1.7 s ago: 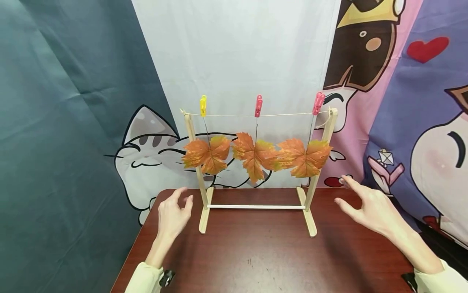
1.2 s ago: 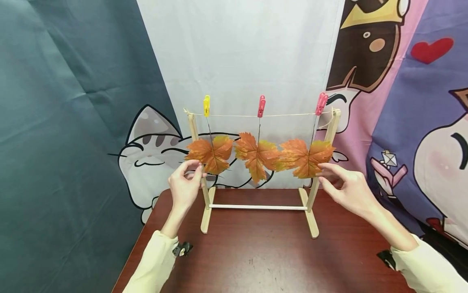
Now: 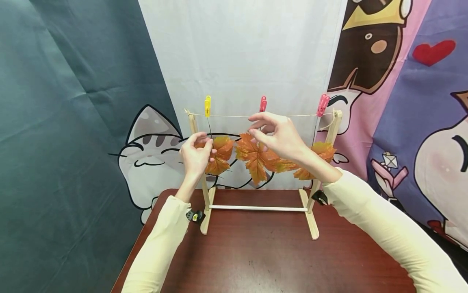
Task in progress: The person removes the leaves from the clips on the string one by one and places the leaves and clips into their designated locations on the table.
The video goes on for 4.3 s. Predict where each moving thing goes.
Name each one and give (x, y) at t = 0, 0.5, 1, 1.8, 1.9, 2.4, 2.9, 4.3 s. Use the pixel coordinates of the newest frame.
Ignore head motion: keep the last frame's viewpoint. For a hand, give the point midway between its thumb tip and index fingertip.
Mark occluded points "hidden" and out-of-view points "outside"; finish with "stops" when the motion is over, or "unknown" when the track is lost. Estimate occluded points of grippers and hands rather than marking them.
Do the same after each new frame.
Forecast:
right hand: (248, 127) (230, 114) (218, 105) (207, 99) (206, 99) (205, 100) (205, 99) (210, 97)

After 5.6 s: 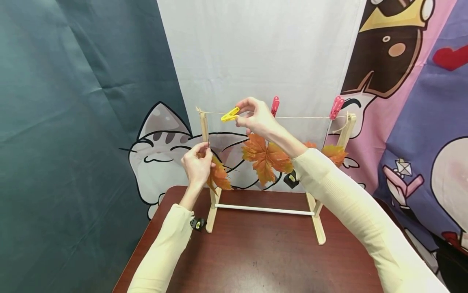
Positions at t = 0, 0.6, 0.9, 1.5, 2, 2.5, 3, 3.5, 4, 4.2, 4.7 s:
yellow clothespin: (230, 116) (239, 123) (246, 130) (264, 144) (278, 154) (289, 166) (297, 177) (305, 191) (310, 207) (310, 210) (313, 221)
orange maple leaf: (218, 173) (216, 183) (215, 188) (210, 203) (204, 211) (207, 219) (207, 227) (207, 232) (205, 239) (204, 241) (203, 247)
left hand: (208, 146) (207, 151) (207, 155) (209, 165) (208, 173) (211, 184) (211, 193) (212, 199) (211, 206) (210, 207) (211, 213)
right hand: (235, 113) (245, 121) (253, 130) (272, 144) (286, 154) (297, 167) (306, 179) (314, 194) (318, 210) (319, 215) (320, 225)

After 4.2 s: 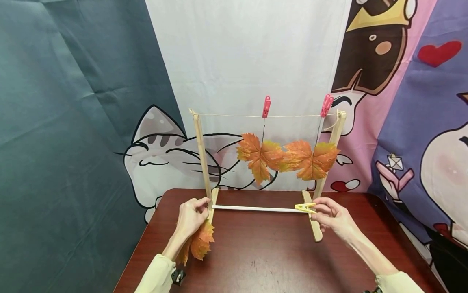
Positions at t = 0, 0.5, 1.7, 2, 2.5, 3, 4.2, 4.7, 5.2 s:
yellow clothespin: (305, 208) (308, 218) (308, 237) (308, 239) (308, 241) (307, 245) (307, 252) stops
orange maple leaf: (200, 242) (200, 248) (198, 255) (197, 255) (198, 254) (198, 255) (194, 255) stops
left hand: (206, 208) (207, 213) (210, 228) (211, 230) (214, 232) (217, 236) (219, 241) (220, 244) (220, 245)
right hand: (313, 212) (315, 222) (315, 242) (315, 244) (315, 247) (314, 250) (313, 255) stops

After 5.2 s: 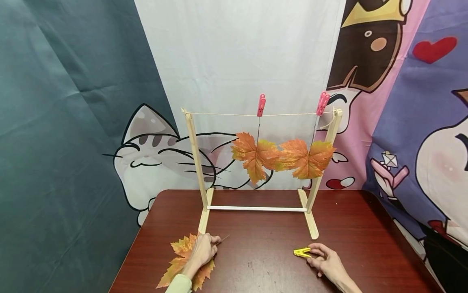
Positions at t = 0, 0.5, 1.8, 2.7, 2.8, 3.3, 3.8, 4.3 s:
orange maple leaf: (187, 261) (188, 261) (184, 264) (193, 272) stops
left hand: (216, 247) (216, 247) (216, 246) (218, 236) (219, 234) (227, 219) (231, 192) (237, 172)
right hand: (309, 256) (308, 256) (307, 256) (308, 253) (308, 249) (305, 229) (301, 202) (295, 178)

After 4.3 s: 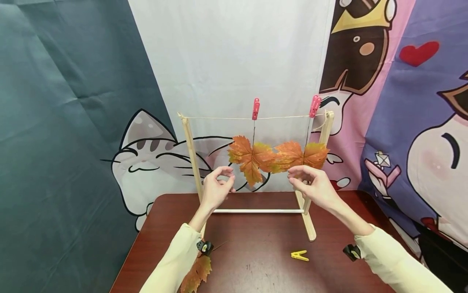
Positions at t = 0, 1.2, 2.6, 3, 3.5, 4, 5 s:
left hand: (234, 174) (245, 140) (255, 135) stops
right hand: (290, 178) (273, 116) (259, 101) stops

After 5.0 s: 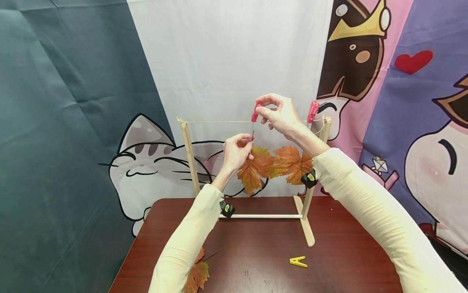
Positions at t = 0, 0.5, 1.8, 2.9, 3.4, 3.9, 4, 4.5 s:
pink clothespin: (256, 112) (257, 109) (260, 112) (265, 116) (267, 121) (271, 127) (272, 128) (276, 134)
orange maple leaf: (253, 168) (253, 169) (250, 171) (243, 179) (241, 183) (239, 186) (239, 187) (236, 191)
left hand: (254, 141) (252, 141) (245, 144) (238, 149) (237, 152) (235, 156) (235, 156) (232, 160)
right hand: (256, 104) (257, 102) (266, 109) (271, 115) (274, 120) (278, 126) (279, 127) (283, 134)

